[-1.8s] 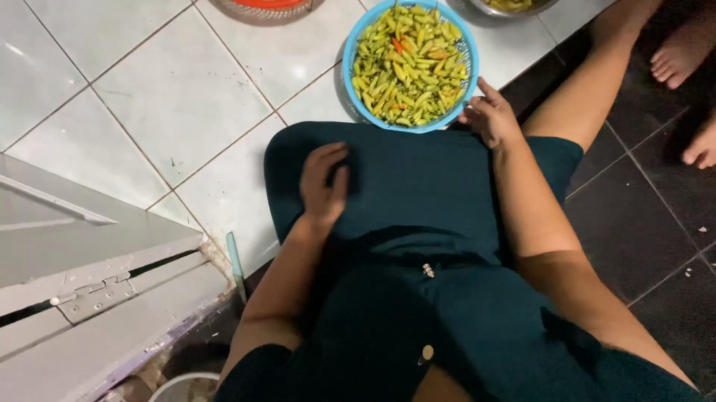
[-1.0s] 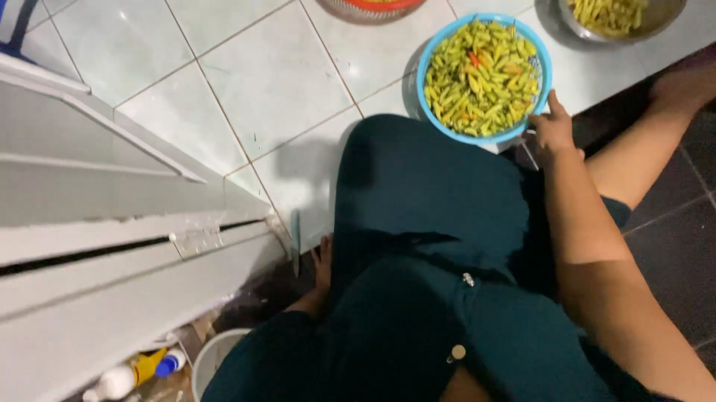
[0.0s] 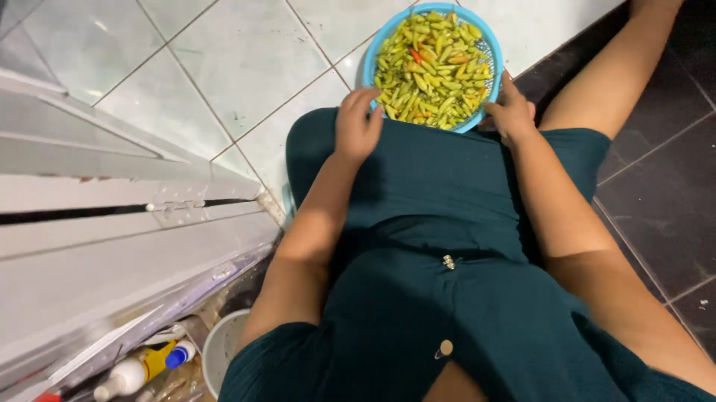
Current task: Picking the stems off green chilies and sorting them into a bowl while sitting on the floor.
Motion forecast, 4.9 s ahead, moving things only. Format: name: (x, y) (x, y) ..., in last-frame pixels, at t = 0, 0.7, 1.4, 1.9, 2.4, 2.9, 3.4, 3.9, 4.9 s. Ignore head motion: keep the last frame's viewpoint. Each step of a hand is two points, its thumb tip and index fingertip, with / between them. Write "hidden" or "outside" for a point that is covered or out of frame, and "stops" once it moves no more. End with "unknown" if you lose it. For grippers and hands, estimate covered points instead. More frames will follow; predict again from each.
handful of green chilies: hidden hidden (438, 85) (432, 92) (430, 85) (403, 69) (410, 82) (405, 87) (396, 74)
left hand: (381, 110)/(379, 92) (397, 81)/(403, 61) (429, 96)/(427, 77) (432, 101)/(435, 94) (430, 93)/(432, 95) (405, 76)/(409, 64) (421, 85)/(423, 82) (420, 87)/(419, 83) (399, 59)/(403, 58)
right hand: (487, 107)/(502, 69) (413, 76)/(406, 56) (448, 84)/(451, 77) (445, 87)/(451, 90) (442, 78)/(449, 86) (439, 96)/(433, 86) (434, 88)/(437, 83) (432, 83)/(440, 86) (429, 70)/(429, 62)

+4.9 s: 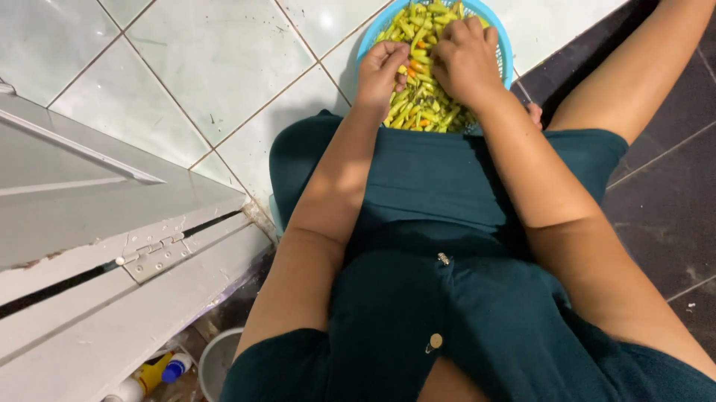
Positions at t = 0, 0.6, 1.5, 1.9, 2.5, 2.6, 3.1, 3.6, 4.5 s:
handful of green chilies: (401, 67) (416, 64) (402, 78) (408, 72) (398, 75) (391, 77) (409, 79) (406, 73) (399, 76)
left hand: (404, 52)/(407, 49) (430, 67)/(431, 67) (409, 56)/(413, 56) (417, 63)/(416, 65) (396, 56)/(398, 55) (385, 61)/(394, 53) (427, 70)/(429, 65) (426, 71)/(425, 64) (402, 54)/(407, 49)
right hand: (437, 61)/(437, 52) (444, 73)/(447, 70) (433, 78)/(433, 69) (430, 82)/(436, 76) (461, 58)/(463, 61) (453, 63)/(461, 64) (437, 77)/(443, 64) (441, 67)/(447, 72) (453, 57)/(457, 45)

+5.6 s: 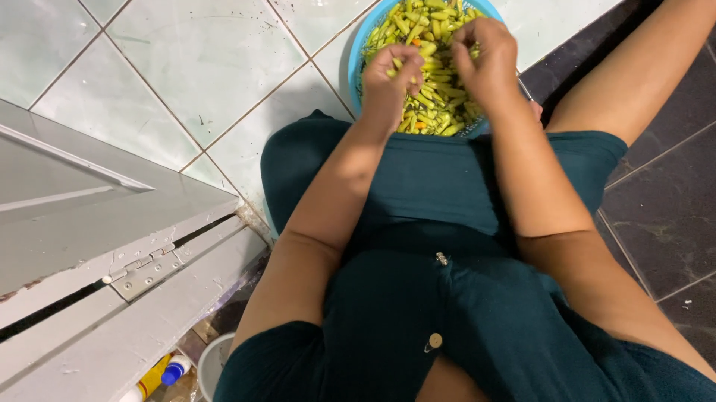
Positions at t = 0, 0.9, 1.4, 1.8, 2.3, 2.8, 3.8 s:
handful of green chilies: (398, 70) (408, 85) (414, 84) (414, 84) (386, 71) (387, 61) (360, 54)
left hand: (420, 61)/(419, 54) (414, 71)/(421, 62) (433, 74)/(434, 72) (434, 73)/(433, 73) (385, 56)/(394, 39) (392, 44)/(397, 36) (351, 19)/(349, 21)
right hand: (461, 44)/(461, 43) (456, 86)/(457, 76) (443, 89)/(449, 75) (452, 71)/(460, 73) (427, 27)/(427, 9) (424, 43)/(431, 38) (425, 44)/(431, 26)

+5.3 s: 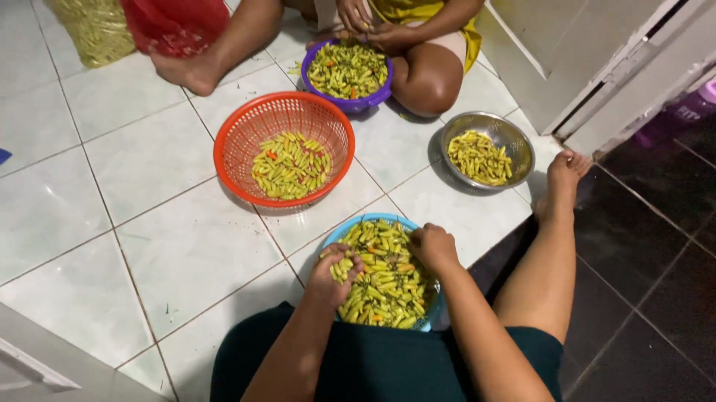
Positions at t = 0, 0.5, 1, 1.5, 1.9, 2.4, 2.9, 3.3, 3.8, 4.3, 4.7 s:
handful of green chilies: (340, 267) (359, 264) (364, 260) (354, 258) (350, 256) (366, 264) (362, 260) (327, 232) (300, 158) hidden hidden
left hand: (342, 252)/(344, 247) (364, 248)/(366, 247) (376, 251)/(376, 251) (363, 243)/(363, 242) (351, 244)/(353, 239) (370, 248)/(373, 250) (374, 249)/(374, 250) (327, 214)/(323, 217) (282, 168)/(294, 169) (373, 262)/(368, 243) (378, 265)/(377, 262)
right hand: (411, 246)/(414, 242) (390, 251)/(391, 245) (393, 254)/(395, 253) (402, 249)/(406, 242) (397, 232)/(396, 224) (384, 252)/(383, 250) (387, 253)/(393, 253) (406, 246)/(409, 247) (389, 222)/(389, 218) (384, 248)/(386, 240) (388, 254)/(393, 258)

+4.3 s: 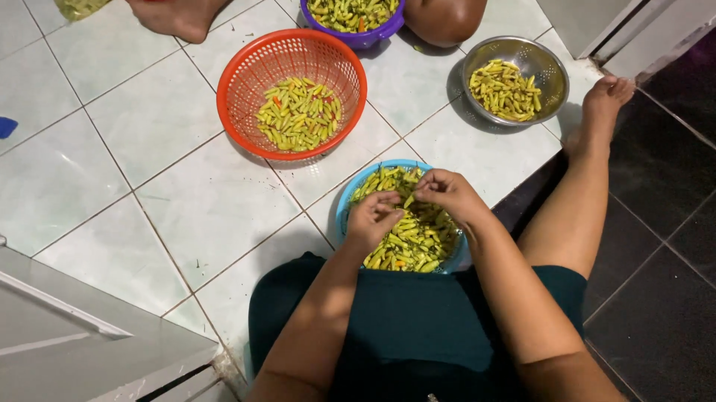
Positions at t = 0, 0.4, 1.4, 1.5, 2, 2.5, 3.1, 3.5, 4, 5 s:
handful of green and yellow chilies: (409, 200) (410, 210) (389, 211) (388, 210) (386, 207) (383, 204) (385, 211) (366, 205) (390, 211) (391, 216)
left hand: (403, 213)/(397, 193) (407, 215)/(407, 213) (393, 208)/(394, 207) (392, 209)/(393, 208) (392, 198)/(390, 200) (387, 200)/(388, 205) (388, 200)/(394, 211) (361, 191)/(376, 192) (404, 212)/(401, 209) (402, 218)/(402, 222)
right hand: (415, 198)/(417, 190) (419, 205)/(424, 208) (403, 214)/(410, 211) (403, 212)/(411, 210) (401, 202)/(413, 202) (399, 203)/(405, 203) (422, 189)/(427, 195) (398, 213)/(404, 209) (406, 202)/(414, 208) (413, 218)/(415, 214)

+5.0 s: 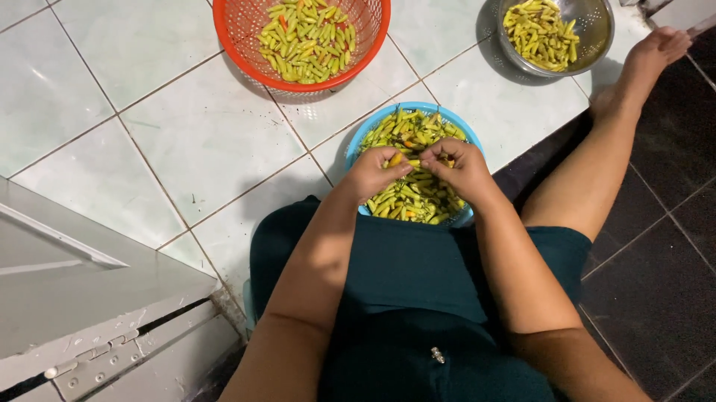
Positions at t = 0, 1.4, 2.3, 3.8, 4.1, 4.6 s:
handful of green and yellow chilies: (396, 162) (395, 157) (349, 151) (369, 143) (370, 167) (381, 159)
left hand: (408, 165)/(407, 169) (403, 159)/(404, 157) (337, 128)/(349, 129) (369, 136)/(376, 121) (386, 144)/(388, 150) (399, 156)/(401, 150)
right hand: (422, 166)/(424, 161) (413, 163)/(418, 153) (387, 172)/(393, 164) (403, 172)/(410, 163) (412, 159)/(418, 155) (413, 161)/(418, 161)

